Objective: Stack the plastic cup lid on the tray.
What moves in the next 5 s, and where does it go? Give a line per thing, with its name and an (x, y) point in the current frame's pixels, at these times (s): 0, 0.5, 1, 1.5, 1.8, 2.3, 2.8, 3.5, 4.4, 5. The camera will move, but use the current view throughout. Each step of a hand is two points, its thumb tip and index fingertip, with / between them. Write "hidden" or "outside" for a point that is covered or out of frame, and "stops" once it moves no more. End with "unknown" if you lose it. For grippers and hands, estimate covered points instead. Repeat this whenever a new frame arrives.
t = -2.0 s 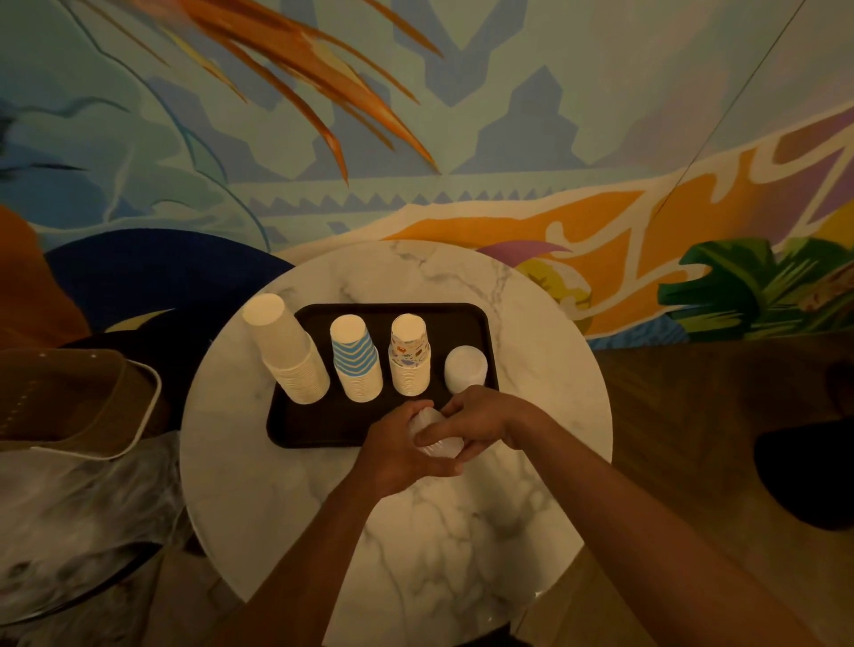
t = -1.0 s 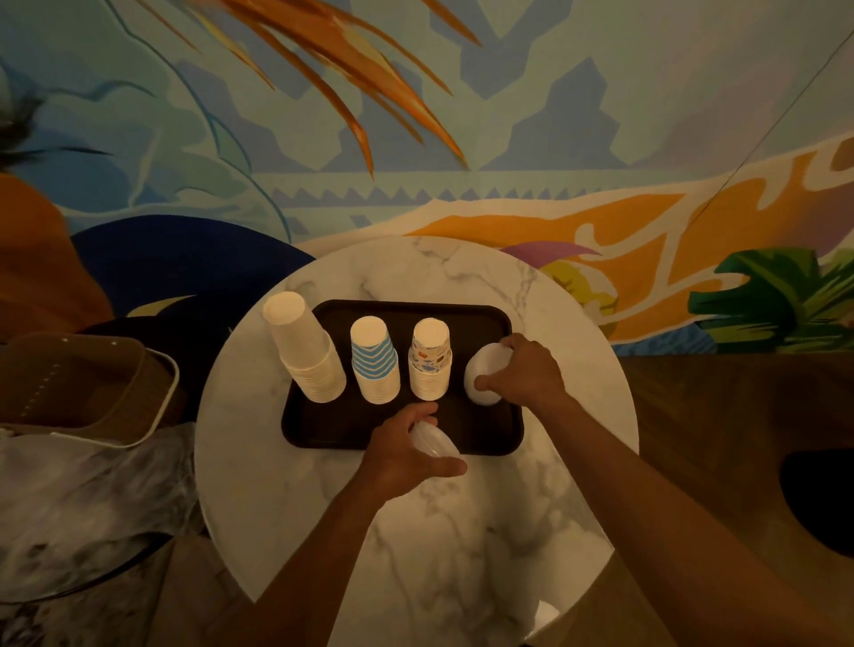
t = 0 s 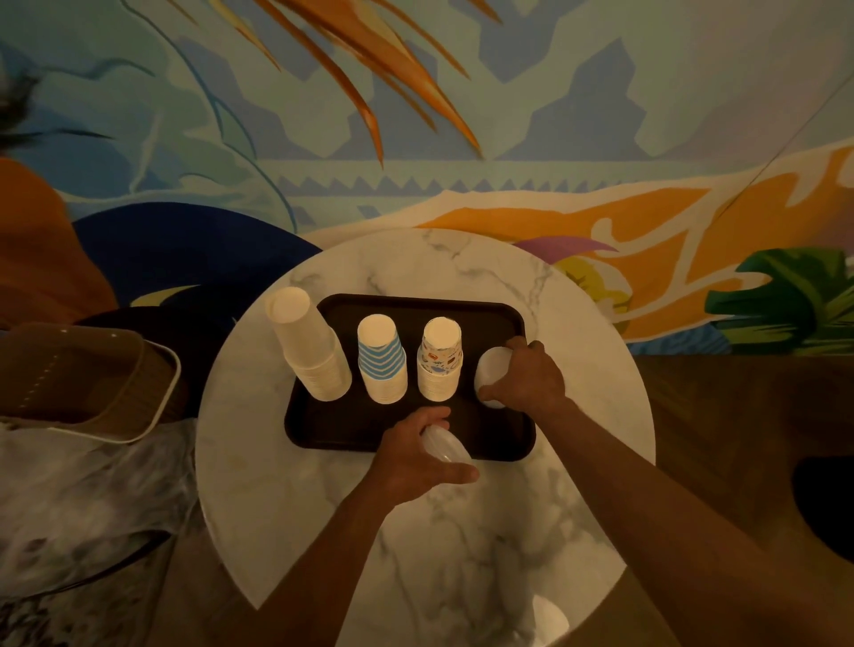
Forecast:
small stack of translucent plastic cup lids: (446, 446) (459, 438) (465, 431) (472, 415) (465, 417) (461, 424) (460, 433) (454, 438) (513, 433) (545, 458)
translucent plastic cup lid: hidden hidden hidden (485, 414) (495, 415) (515, 414) (522, 348) (497, 364) (506, 365) (506, 365)
left hand: (478, 472)/(449, 408) (499, 464)/(462, 395) (503, 470)/(465, 377) (494, 452)/(450, 377) (502, 451)/(456, 378) (490, 452)/(462, 398) (487, 453)/(459, 404) (479, 465)/(445, 404) (524, 440)/(495, 402) (545, 434)/(541, 425)
right hand: (477, 397)/(511, 345) (478, 422)/(506, 395) (450, 434)/(459, 415) (472, 400)/(468, 397) (477, 400)/(477, 397) (497, 395)/(502, 404) (496, 358)/(536, 334) (471, 382)/(503, 339) (549, 434)/(520, 387) (570, 496)/(521, 443)

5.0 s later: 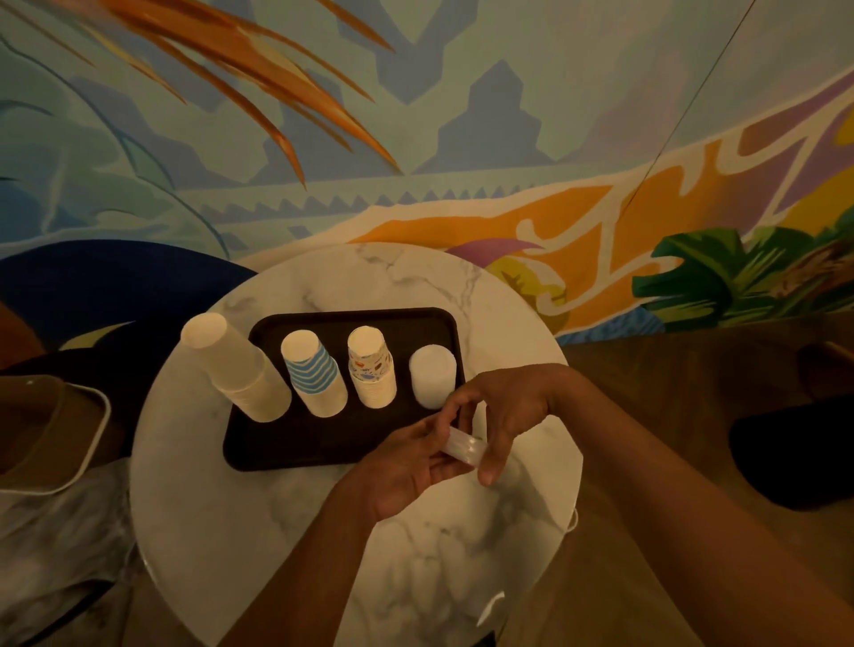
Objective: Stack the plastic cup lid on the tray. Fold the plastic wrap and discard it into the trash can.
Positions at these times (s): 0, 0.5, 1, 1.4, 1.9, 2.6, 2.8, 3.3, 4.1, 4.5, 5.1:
small stack of translucent plastic cup lids: (462, 446) (448, 417) (437, 352) (428, 359) stops
clear plastic wrap: (53, 536) (53, 536) (53, 536) (53, 536) (53, 536) (53, 536) (53, 536) (53, 536) (53, 536) outside outside
left hand: (459, 424)/(464, 416) (418, 382)/(451, 391) (419, 397)/(421, 397) (420, 404)/(418, 399) (426, 408)/(420, 403) (397, 421)/(396, 410) (358, 434)/(359, 424) (143, 519)/(148, 507) outside outside outside
right hand: (481, 477)/(439, 435) (464, 446)/(430, 406) (433, 388)/(429, 329) (426, 393)/(420, 332) (427, 399)/(421, 336) (394, 385)/(400, 315) (346, 396)/(357, 353) (143, 517)/(143, 513) (83, 580)/(99, 560) (39, 594)/(62, 578) outside

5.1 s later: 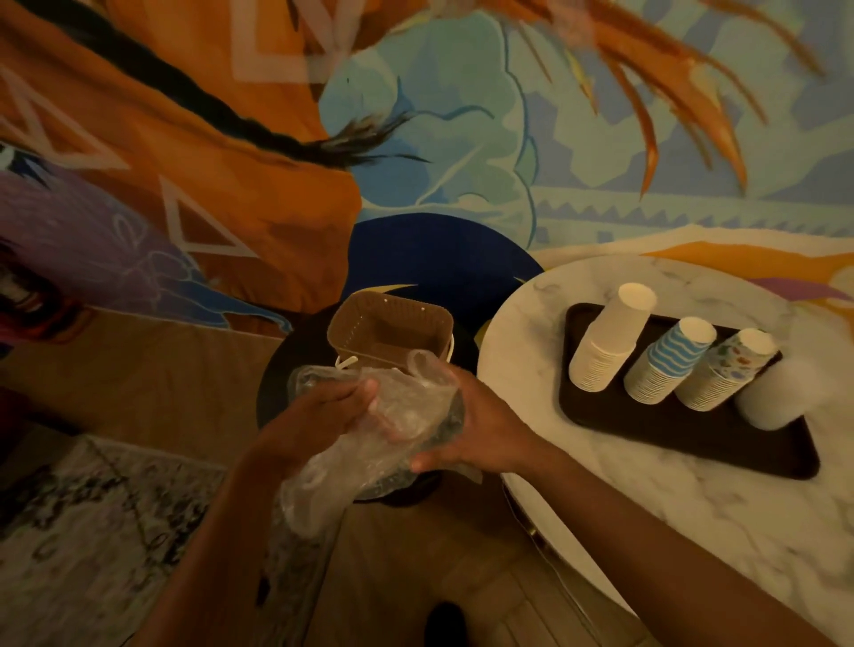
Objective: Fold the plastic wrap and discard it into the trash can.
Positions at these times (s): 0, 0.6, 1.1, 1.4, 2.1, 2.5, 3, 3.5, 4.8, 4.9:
clear plastic wrap: (371, 438) (587, 440) (671, 467) (687, 486) (714, 545) (773, 582) (728, 553) (767, 566) (711, 572) (702, 565)
left hand: (374, 385)/(384, 410) (476, 361)/(496, 362) (562, 446)/(566, 444) (581, 438)/(576, 450) (685, 542)/(647, 479) (678, 560)/(673, 542) (627, 450)/(603, 462) (671, 492)/(642, 498) (578, 483)/(571, 485) (586, 461)/(583, 483)
right hand: (408, 461)/(427, 356) (672, 407)/(661, 418) (841, 431)/(813, 435) outside outside/(828, 494) outside outside outside outside/(851, 626) outside

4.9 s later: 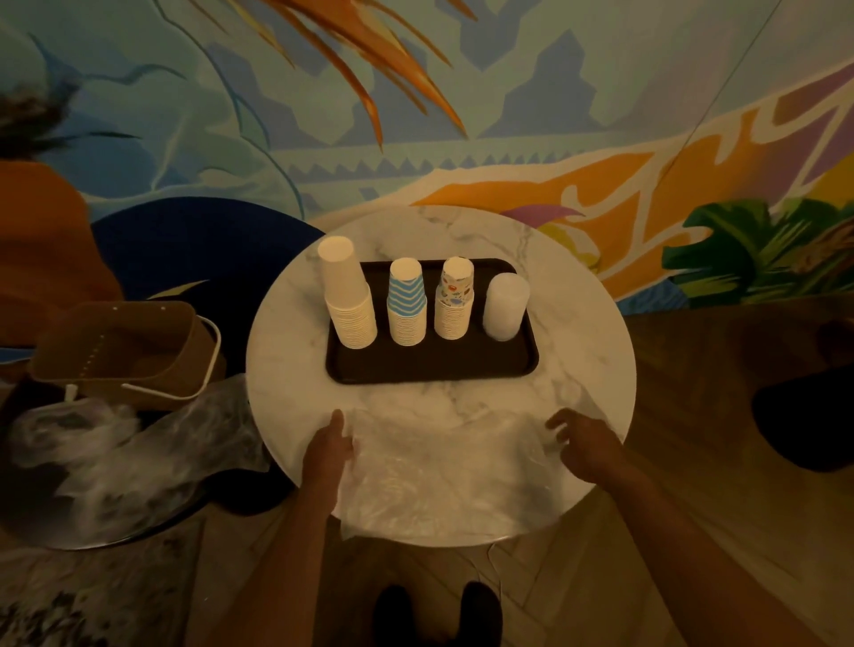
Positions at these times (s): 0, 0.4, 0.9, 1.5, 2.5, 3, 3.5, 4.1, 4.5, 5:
clear plastic wrap: (448, 474) (448, 473) (450, 434) (453, 462) (433, 460) stops
left hand: (345, 417)/(353, 438) (377, 411)/(375, 428) (350, 387)/(350, 403) (383, 434)/(352, 440) (430, 448)/(414, 413) (397, 448)/(366, 413) (416, 438)/(401, 403) (447, 491)/(420, 445) (380, 528)/(362, 490) (398, 563)/(396, 512)
right hand: (567, 449)/(548, 431) (514, 427)/(482, 417) (532, 377)/(536, 376) (522, 413)/(522, 432) (442, 449)/(439, 423) (477, 431)/(498, 398) (445, 426)/(452, 391) (466, 462)/(476, 416) (481, 492)/(487, 447) (443, 561)/(445, 512)

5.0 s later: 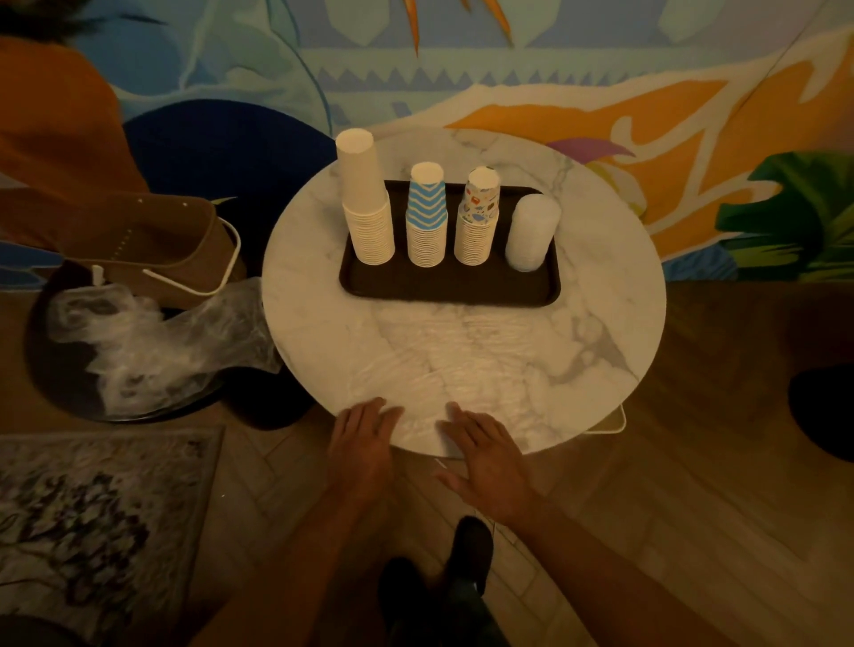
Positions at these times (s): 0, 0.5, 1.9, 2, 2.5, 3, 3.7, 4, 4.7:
left hand: (392, 466)/(396, 421) (365, 435)/(373, 422) (358, 387)/(347, 394) (360, 388)/(346, 395) (362, 388)/(346, 387) (390, 409)/(398, 393) (352, 410)/(382, 384) (360, 388)/(367, 386) (359, 360)/(350, 350)
right hand: (435, 467)/(443, 426) (432, 458)/(448, 413) (517, 397)/(515, 399) (520, 399)/(518, 401) (523, 407)/(529, 402) (483, 421)/(485, 387) (445, 432)/(456, 392) (438, 429)/(453, 388) (516, 372)/(529, 384)

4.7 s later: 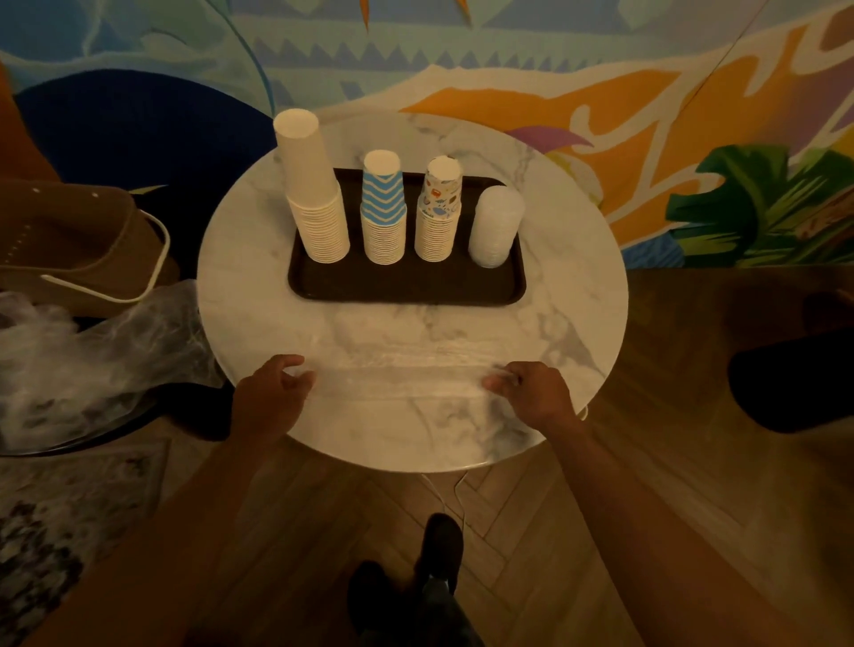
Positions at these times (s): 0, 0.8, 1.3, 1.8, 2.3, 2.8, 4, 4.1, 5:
clear plastic wrap: (404, 376) (421, 371) (433, 368) (412, 361) (408, 344) (407, 345) (389, 313) (398, 343) (398, 370)
left hand: (313, 372)/(303, 360) (379, 399)/(389, 370) (372, 399)/(388, 364) (372, 366)/(383, 356) (351, 342)/(348, 332) (345, 333)/(328, 322) (375, 373)/(394, 343) (385, 414)/(408, 390) (383, 455)/(403, 458)
right hand: (483, 377)/(497, 388) (488, 380)/(511, 390) (500, 372)/(516, 385) (425, 400)/(431, 357) (459, 344)/(477, 348) (481, 342)/(502, 321) (402, 319)/(392, 309) (409, 351)/(401, 339) (382, 316)/(419, 310)

